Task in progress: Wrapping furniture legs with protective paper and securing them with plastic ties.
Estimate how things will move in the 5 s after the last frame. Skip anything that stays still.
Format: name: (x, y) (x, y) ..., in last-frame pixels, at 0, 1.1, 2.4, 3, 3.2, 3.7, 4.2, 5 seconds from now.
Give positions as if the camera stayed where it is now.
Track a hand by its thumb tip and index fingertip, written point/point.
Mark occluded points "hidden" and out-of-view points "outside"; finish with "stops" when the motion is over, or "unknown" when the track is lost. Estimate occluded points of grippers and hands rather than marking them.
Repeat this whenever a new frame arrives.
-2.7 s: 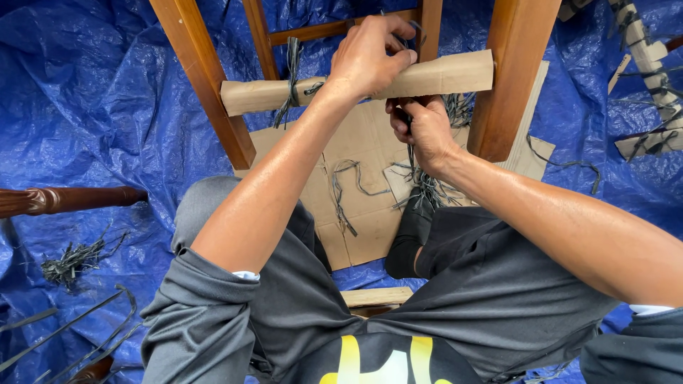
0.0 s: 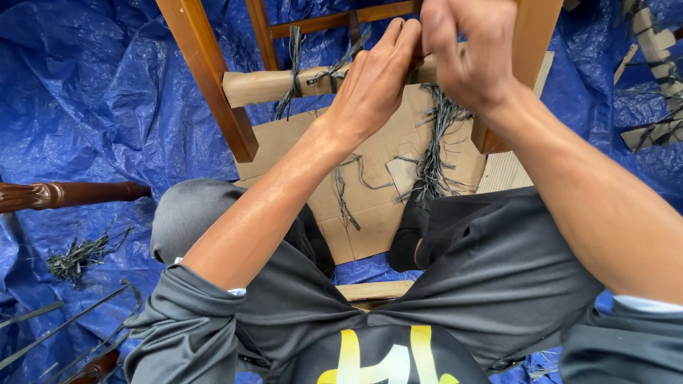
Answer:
dark grey plastic tie: (420, 48) (413, 73) (414, 72) (413, 76) (410, 80) (407, 85) (417, 84) (416, 90)
left hand: (401, 59)/(413, 32) (412, 41)/(405, 33) (396, 12)/(390, 12) (392, 26)/(388, 23) (395, 20)/(389, 18) (408, 60)/(401, 51) (404, 76)/(400, 71) (421, 75)/(414, 68)

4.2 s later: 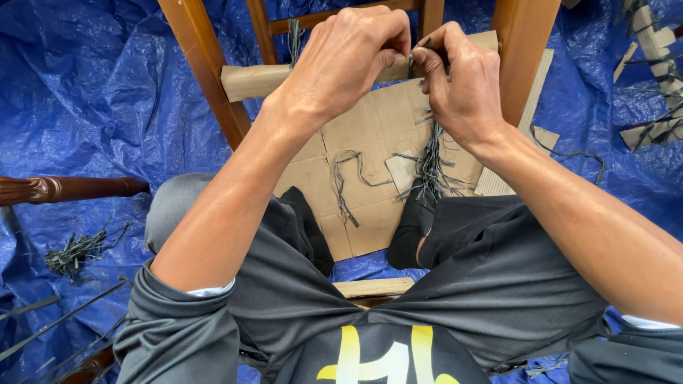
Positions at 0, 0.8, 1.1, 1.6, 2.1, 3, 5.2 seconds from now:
dark grey plastic tie: (412, 61) (413, 66) (408, 55) (409, 47) (408, 54) (396, 66) (400, 81)
left hand: (398, 52)/(394, 47) (415, 50)/(408, 42) (416, 32)/(412, 24) (401, 53)/(406, 23) (397, 47)/(387, 41) (396, 54)/(397, 42) (351, 176)/(353, 171)
right hand: (414, 47)/(423, 53) (405, 46)/(405, 54) (402, 56)/(401, 54) (411, 42)/(403, 54) (411, 42)/(405, 53) (410, 60)/(412, 52) (466, 16)/(468, 52)

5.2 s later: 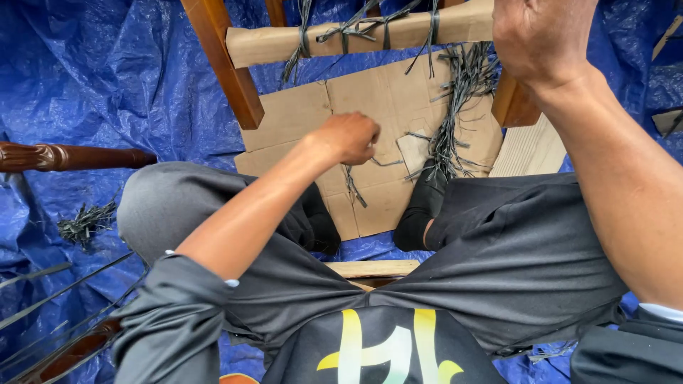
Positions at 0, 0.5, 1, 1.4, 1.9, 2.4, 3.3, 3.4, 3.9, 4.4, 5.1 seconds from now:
grey plastic tie with frayed ends: (350, 183) (350, 183) (356, 186) (361, 172) (396, 170) hidden outside (502, 34) (513, 60) (507, 43) outside
left hand: (365, 148)/(368, 143) (357, 162)/(353, 140) (355, 156)/(354, 143) (354, 149)/(354, 148) (367, 133)/(362, 133) (390, 136)/(384, 136) outside outside (490, 38)/(493, 1) (488, 35)/(490, 3) outside

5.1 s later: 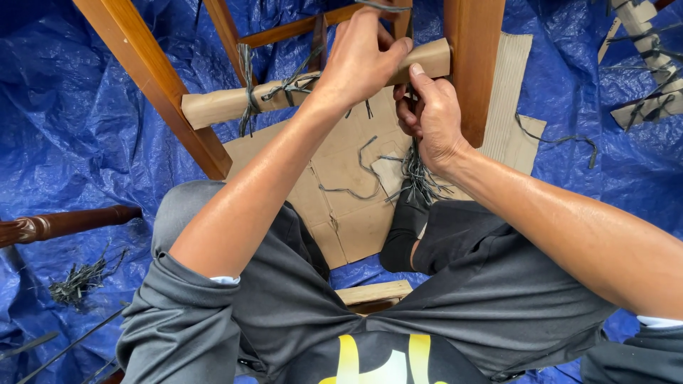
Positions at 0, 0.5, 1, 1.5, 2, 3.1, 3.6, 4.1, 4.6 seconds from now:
grey plastic tie with frayed ends: (397, 43) (401, 52) (402, 94) (407, 85) (426, 54) (408, 54) (414, 65) (407, 64) (407, 61)
left hand: (406, 39)/(386, 17) (414, 41)/(405, 35) (406, 66)/(406, 58) (411, 75)/(412, 63) (416, 84)/(411, 78) (404, 36)/(395, 39) (417, 72)/(414, 66) (412, 72)/(407, 71) (413, 68)/(409, 67)
right hand: (419, 64)/(402, 97) (415, 66)/(405, 97) (411, 92)/(408, 115) (426, 80)/(427, 74) (428, 40)/(436, 48) (425, 52)/(416, 47) (418, 46)/(416, 52) (425, 69)/(427, 57) (415, 80)/(423, 69)

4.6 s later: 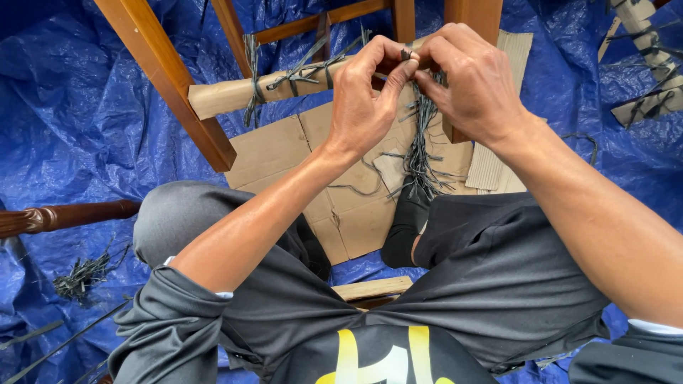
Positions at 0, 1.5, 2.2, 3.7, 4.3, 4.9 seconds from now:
grey plastic tie with frayed ends: (408, 54) (414, 58) (433, 54) (429, 43) (430, 38) (426, 53)
left hand: (414, 62)/(410, 61) (404, 64)/(411, 46) (429, 23)/(411, 39) (420, 51)/(411, 46) (410, 22)/(417, 8) (423, 45)/(419, 24)
right hand: (415, 74)/(424, 63) (420, 68)/(424, 61) (436, 51)/(437, 48) (438, 35)/(446, 26) (426, 42)/(429, 48) (436, 53)/(436, 47)

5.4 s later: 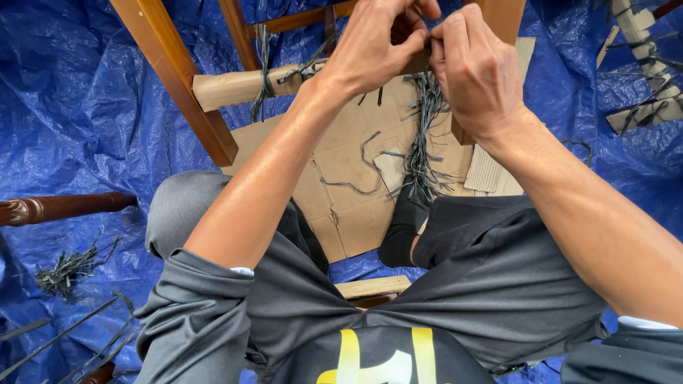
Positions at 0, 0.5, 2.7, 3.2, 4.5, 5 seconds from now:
thin wavy grey plastic tie: (372, 169) (372, 169) (375, 163) (240, 127) (231, 149) (234, 137)
left hand: (424, 31)/(426, 14) (429, 38)/(424, 33) (379, 189)/(379, 186) (208, 137)/(212, 127) (214, 122)/(189, 97) (210, 94)/(207, 96)
right hand: (442, 42)/(448, 40) (443, 42)/(457, 41) (417, 17)/(406, 42) (241, 130)/(250, 144) (226, 117)/(227, 122) (222, 118)/(219, 122)

